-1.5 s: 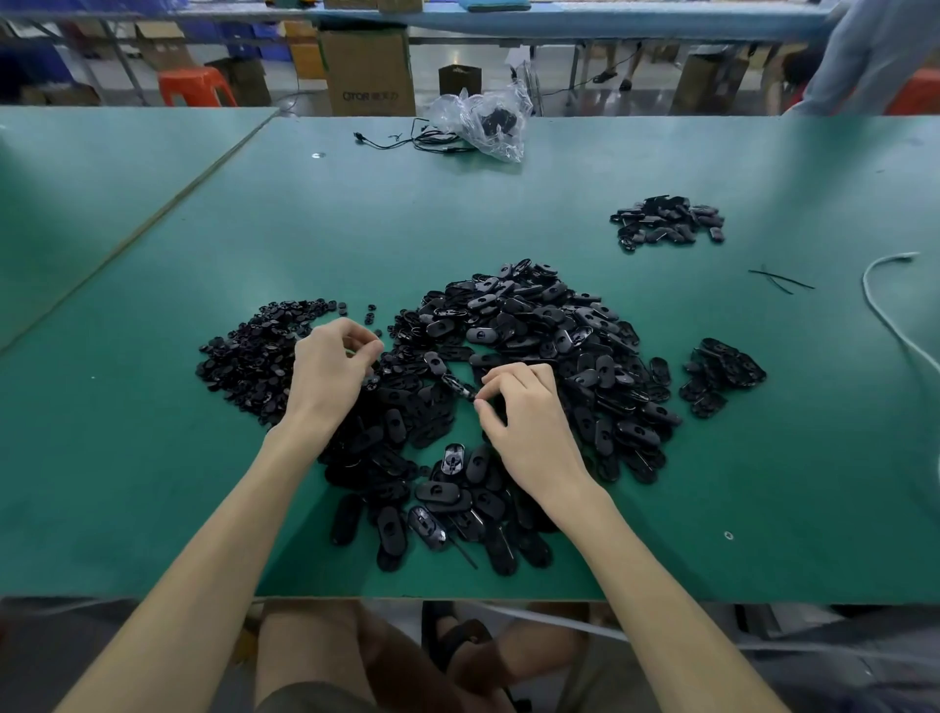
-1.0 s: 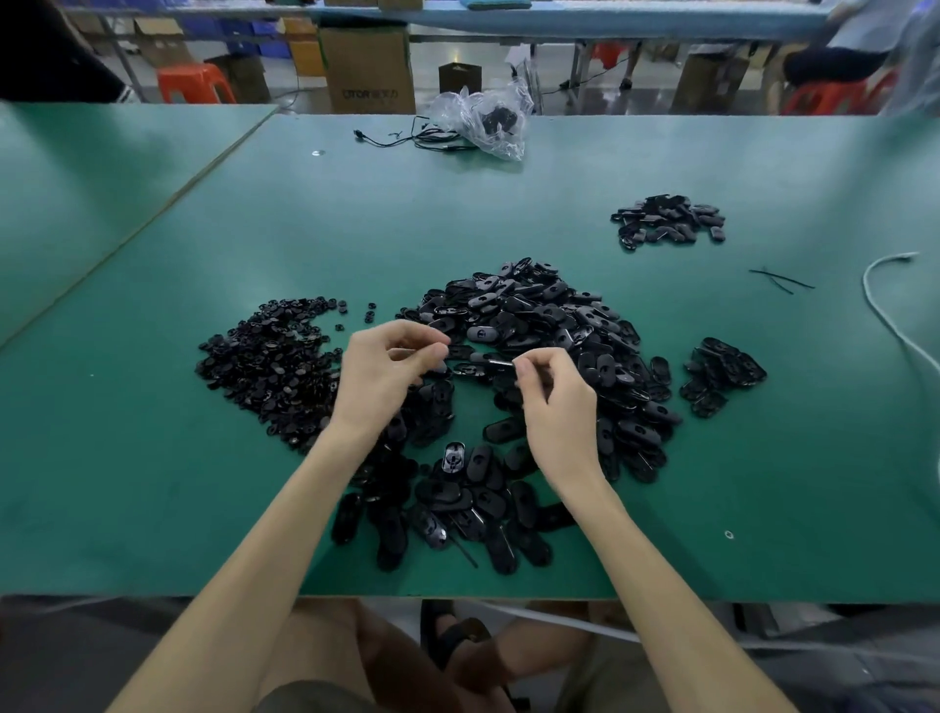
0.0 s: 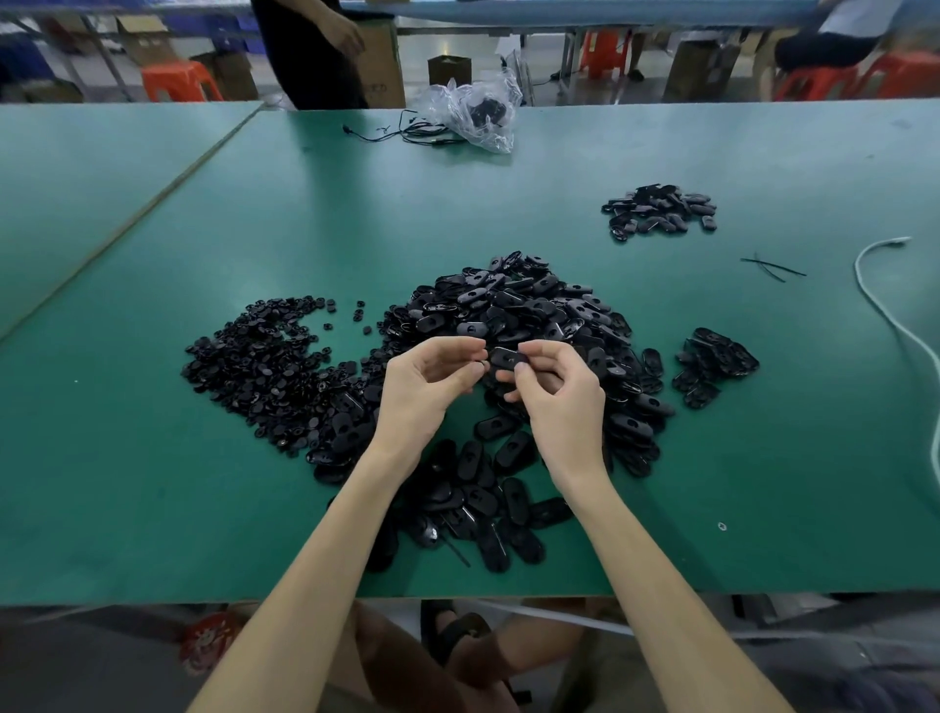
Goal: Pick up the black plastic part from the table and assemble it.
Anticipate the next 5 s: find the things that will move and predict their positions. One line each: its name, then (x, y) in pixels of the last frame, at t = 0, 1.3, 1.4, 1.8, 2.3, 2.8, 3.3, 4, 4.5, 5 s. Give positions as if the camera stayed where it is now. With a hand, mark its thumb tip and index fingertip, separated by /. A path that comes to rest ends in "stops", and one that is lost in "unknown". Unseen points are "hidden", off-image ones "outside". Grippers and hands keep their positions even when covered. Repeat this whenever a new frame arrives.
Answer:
black oval plastic shell: (505, 359) (498, 368) (499, 369) (497, 366) (493, 364) (491, 365) (489, 367) (485, 360) (474, 355) (484, 366)
left hand: (482, 368)/(481, 345) (472, 364)/(490, 356) (475, 367)/(490, 357) (478, 370)/(479, 364) (477, 367)/(481, 362) (478, 370)/(477, 368) (476, 373)/(476, 370) (480, 366)/(477, 356) (477, 360)/(475, 351) (475, 378)/(492, 344)
right hand: (525, 366)/(521, 352) (518, 373)/(510, 358) (518, 375)/(508, 358) (513, 375)/(507, 356) (498, 373)/(502, 356) (495, 376)/(498, 363) (494, 379)/(498, 368) (496, 374)/(502, 361) (488, 381)/(488, 375) (498, 370)/(501, 361)

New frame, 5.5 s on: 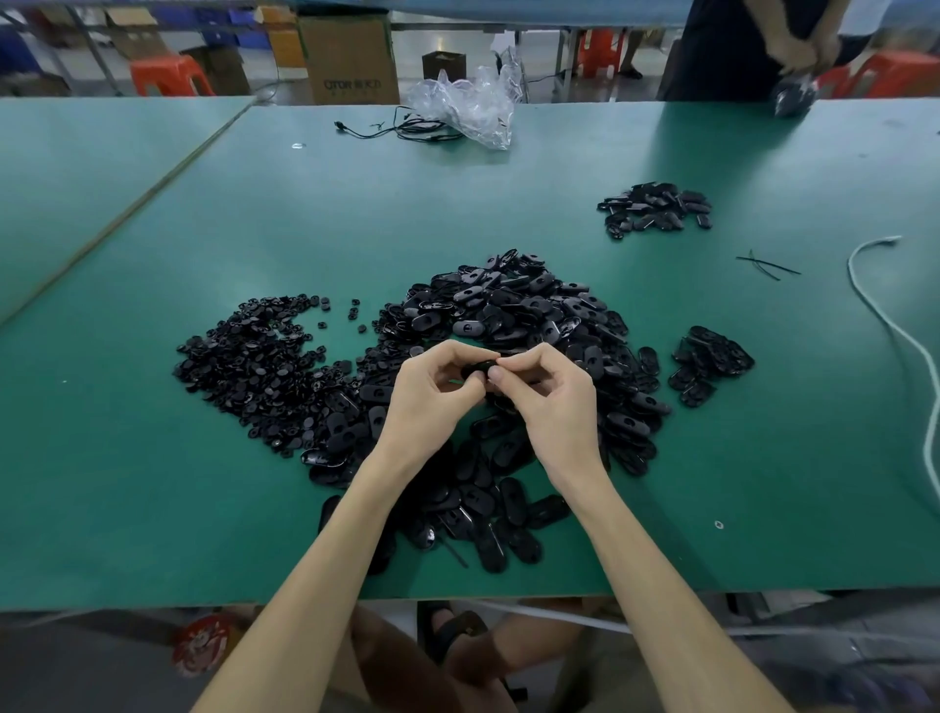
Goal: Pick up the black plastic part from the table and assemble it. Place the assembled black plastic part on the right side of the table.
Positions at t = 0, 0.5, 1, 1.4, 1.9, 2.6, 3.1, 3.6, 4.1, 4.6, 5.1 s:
black oval plastic shell: (479, 369) (479, 369) (487, 366) (488, 366) (498, 363) (628, 318) (703, 370) hidden hidden hidden hidden
left hand: (479, 379)/(493, 361) (481, 377)/(493, 359) (484, 376)/(495, 355) (484, 376)/(494, 356) (485, 368)/(502, 351) (610, 316)/(619, 305) (670, 365)/(691, 345) (522, 300)/(558, 290) (382, 369)/(374, 360) (396, 362)/(392, 359) (464, 344)/(464, 352)
right hand: (494, 372)/(501, 371) (495, 374)/(501, 375) (500, 370)/(508, 369) (501, 368)/(508, 369) (507, 363)/(513, 359) (516, 377)/(514, 386) (512, 376)/(502, 366) (491, 384)/(496, 376) (451, 408)/(461, 379) (449, 407)/(437, 378) (535, 337)/(509, 367)

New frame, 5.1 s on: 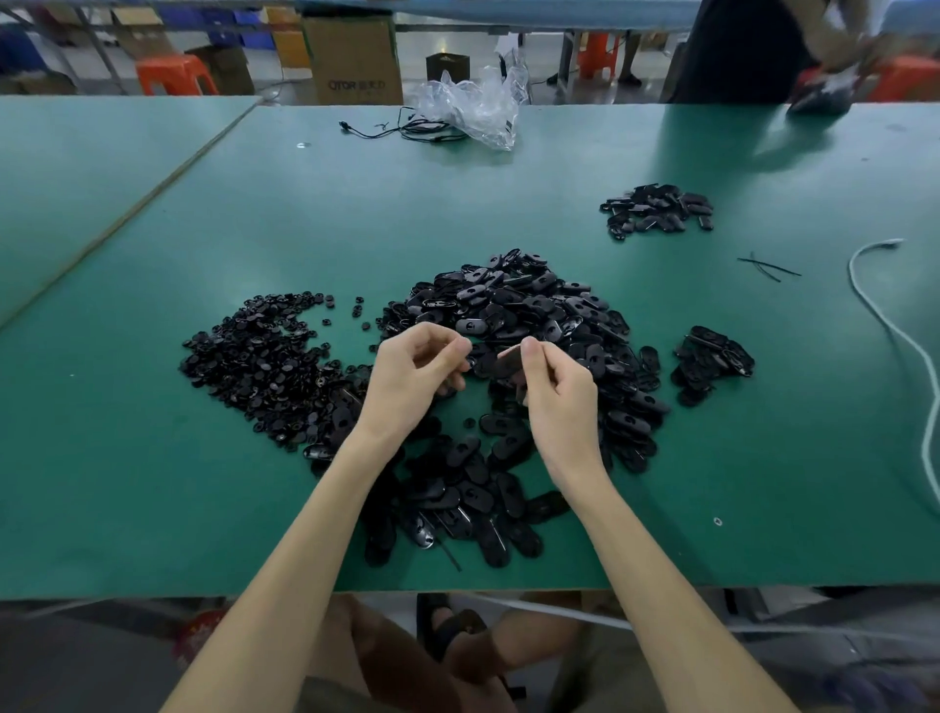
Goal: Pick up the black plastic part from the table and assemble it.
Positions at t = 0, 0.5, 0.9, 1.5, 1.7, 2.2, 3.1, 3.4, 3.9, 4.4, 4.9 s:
black oval plastic shell: (507, 362) (499, 358) (498, 357) (498, 357) (497, 356) (493, 355) (489, 363) (482, 365) (482, 363) (485, 364) (477, 356)
left hand: (463, 344)/(463, 352) (471, 362)/(472, 352) (474, 363)/(475, 351) (464, 364)/(475, 349) (463, 360)/(473, 346) (474, 358)/(478, 368) (477, 362)/(478, 371) (468, 363)/(472, 374) (472, 360)/(468, 368) (477, 361)/(469, 375) (479, 361)/(477, 359)
right hand: (532, 338)/(507, 367) (527, 354)/(509, 347) (525, 355)/(510, 347) (522, 359)/(509, 348) (522, 359)/(510, 347) (507, 360)/(510, 347) (491, 373)/(495, 368) (487, 380)/(489, 374) (487, 375)/(491, 369) stops

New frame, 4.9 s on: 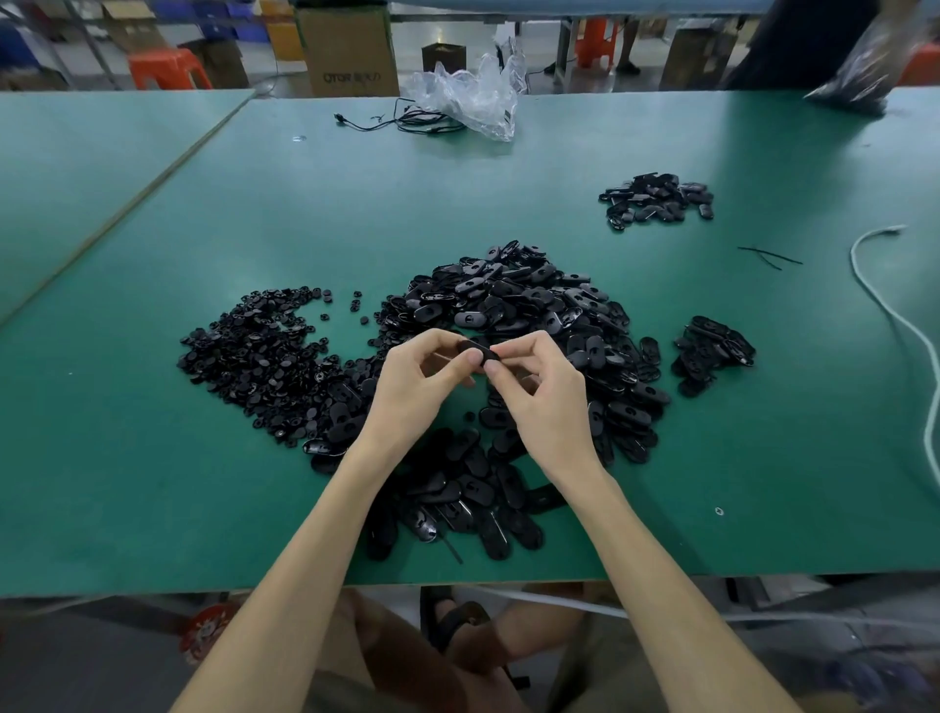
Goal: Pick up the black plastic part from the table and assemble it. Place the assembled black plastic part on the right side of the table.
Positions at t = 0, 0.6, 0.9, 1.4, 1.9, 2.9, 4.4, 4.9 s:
black oval plastic shell: (477, 350) (488, 361) (485, 365) (482, 362) (480, 364) (479, 366) (705, 341) hidden
left hand: (479, 355)/(478, 353) (472, 357)/(485, 352) (468, 367)/(494, 355) (473, 368)/(496, 351) (469, 369)/(494, 356) (470, 372)/(492, 359) (675, 348)/(685, 323) (441, 305)/(462, 292)
right hand: (488, 363)/(494, 358) (501, 347)/(502, 343) (496, 361)/(495, 350) (498, 367)/(494, 353) (493, 368)/(492, 357) (495, 369)/(493, 361) (496, 370)/(498, 354) (459, 392)/(470, 360)

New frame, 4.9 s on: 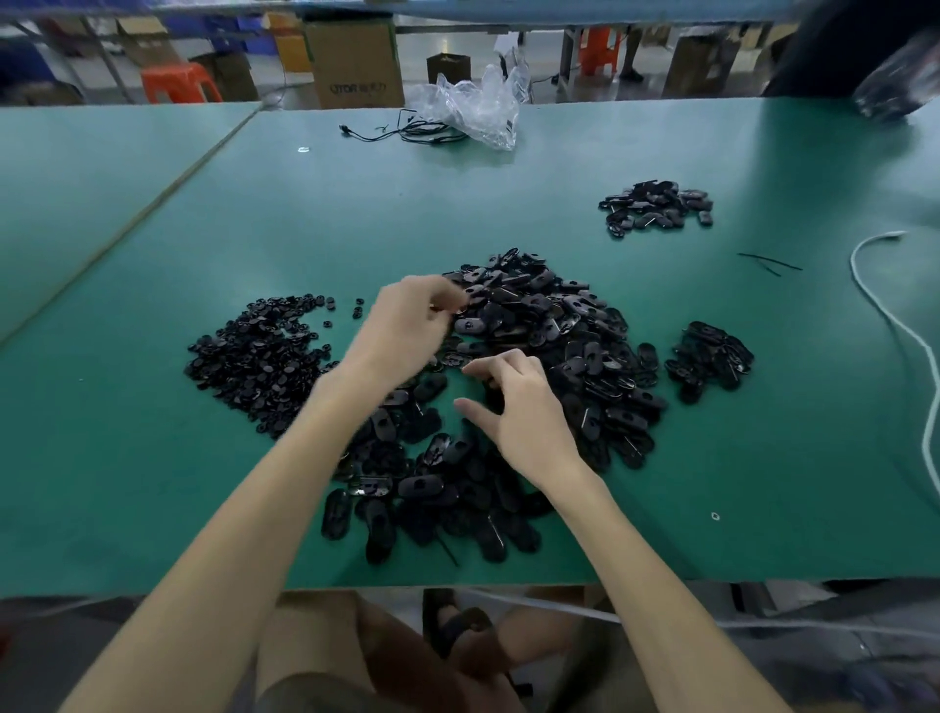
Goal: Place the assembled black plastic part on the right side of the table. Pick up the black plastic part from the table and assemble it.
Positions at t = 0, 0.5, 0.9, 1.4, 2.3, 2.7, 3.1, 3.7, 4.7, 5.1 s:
black oval plastic shell: hidden hidden (472, 377) (468, 380) (469, 379) (470, 379) (470, 380) (470, 376) (492, 363) (500, 362)
left hand: (440, 313)/(461, 300) (438, 388)/(419, 371) (462, 379)/(454, 372) (450, 371)/(436, 383) (357, 357)/(357, 357) (338, 348)/(310, 344) (339, 350)/(327, 359) (416, 332)/(411, 334) (477, 354)/(488, 343) (483, 356)/(485, 346)
right hand: (458, 399)/(469, 368) (463, 401)/(468, 376) (467, 387)/(467, 366) (482, 370)/(477, 380) (484, 371)/(479, 381) (486, 370)/(481, 381) (484, 371)/(479, 381) (488, 368)/(481, 374) (510, 365)/(502, 352) (520, 361)/(514, 353)

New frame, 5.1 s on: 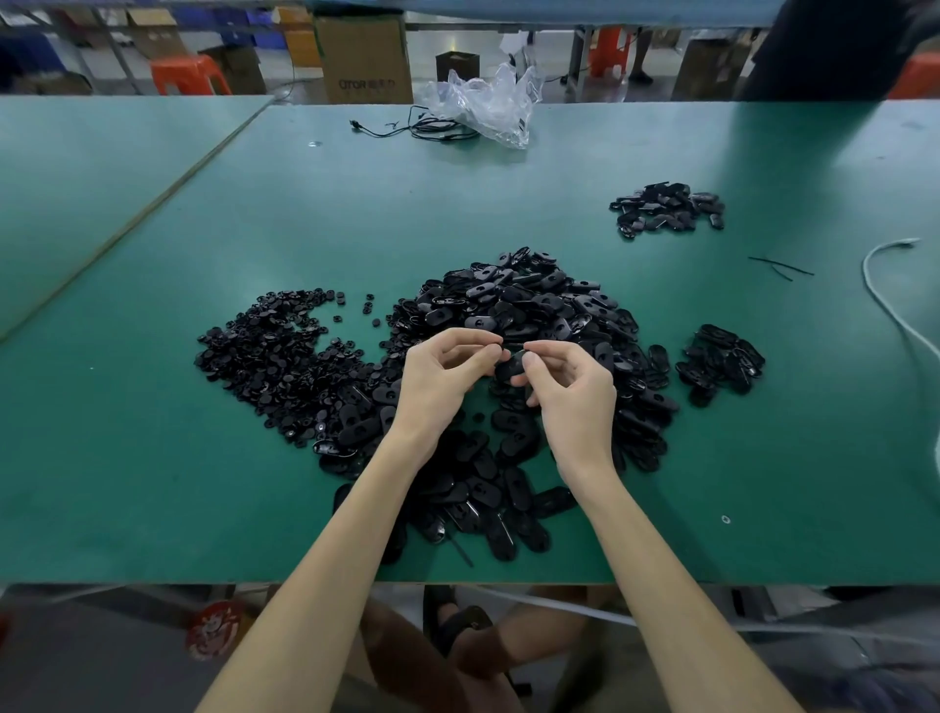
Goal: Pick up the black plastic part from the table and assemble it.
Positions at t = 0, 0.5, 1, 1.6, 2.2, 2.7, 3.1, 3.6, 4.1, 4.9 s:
right hand: (532, 357)/(527, 349) (537, 354)/(536, 348) (529, 357)/(529, 349) (529, 357)/(533, 352) (513, 357)/(520, 356) (508, 366)/(514, 359) (504, 370)/(509, 365) (523, 350)/(507, 361) (526, 351)/(509, 349) (522, 349)/(523, 343)

